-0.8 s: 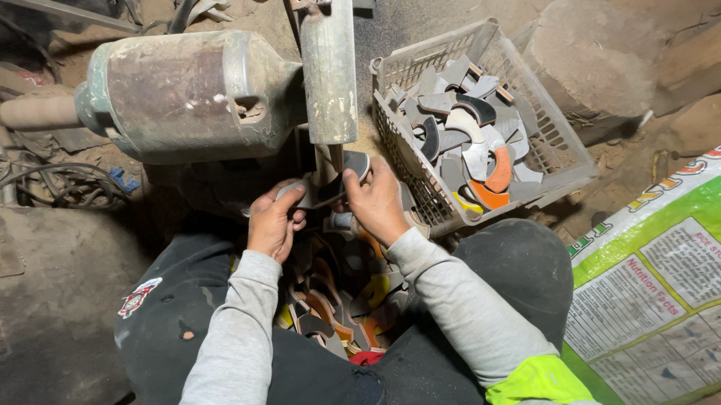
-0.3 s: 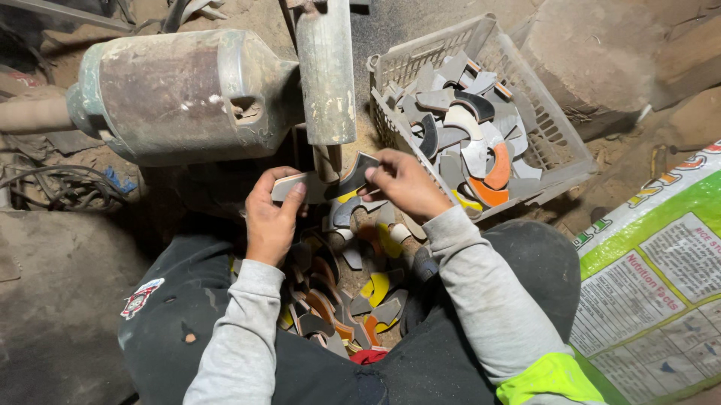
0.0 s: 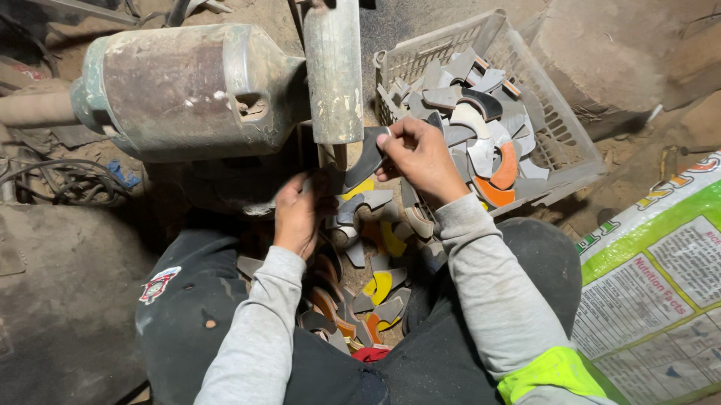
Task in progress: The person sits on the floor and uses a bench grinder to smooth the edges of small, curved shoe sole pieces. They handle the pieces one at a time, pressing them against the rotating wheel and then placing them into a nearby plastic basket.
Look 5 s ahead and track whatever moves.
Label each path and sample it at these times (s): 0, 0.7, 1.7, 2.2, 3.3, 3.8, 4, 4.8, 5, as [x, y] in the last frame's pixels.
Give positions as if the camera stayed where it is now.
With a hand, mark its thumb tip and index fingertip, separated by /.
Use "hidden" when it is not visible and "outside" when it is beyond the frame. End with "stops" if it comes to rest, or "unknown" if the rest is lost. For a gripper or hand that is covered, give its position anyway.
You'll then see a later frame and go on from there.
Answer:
curved dark gray layered sole piece: [347, 180] [349, 173] [342, 182] [337, 186] [330, 190] [352, 179] [352, 173] [334, 186] [327, 192]
left hand: [319, 174]/[326, 167] [327, 169]/[334, 162] [313, 175]/[321, 169] [309, 180]/[316, 175] [308, 193]/[303, 182] [324, 182]/[334, 175] [329, 172]/[334, 168] [302, 181]/[311, 178] [294, 184]/[303, 184]
right hand: [381, 137]/[383, 142] [374, 120]/[385, 126] [366, 141]/[377, 146] [361, 150]/[371, 158] [376, 186]/[377, 178] [377, 137]/[386, 132] [378, 127]/[386, 122] [362, 152]/[370, 150] [360, 166]/[370, 165]

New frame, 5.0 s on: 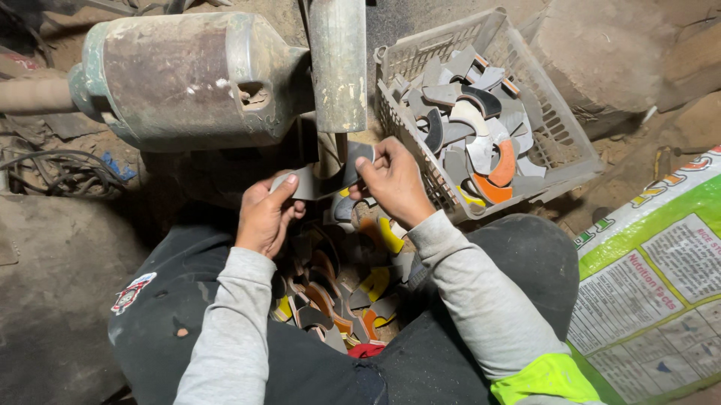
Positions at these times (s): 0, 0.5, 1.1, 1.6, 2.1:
curved dark gray layered sole piece: [327, 185] [331, 183] [346, 164] [333, 178] [324, 185]
left hand: [293, 176]/[302, 177] [306, 185]/[304, 173] [321, 169]/[331, 159] [298, 176]/[308, 172] [310, 199]/[304, 184]
right hand: [360, 159]/[370, 159] [374, 166]/[377, 154] [372, 122]/[381, 112] [363, 147]/[372, 143] [360, 176]/[361, 161]

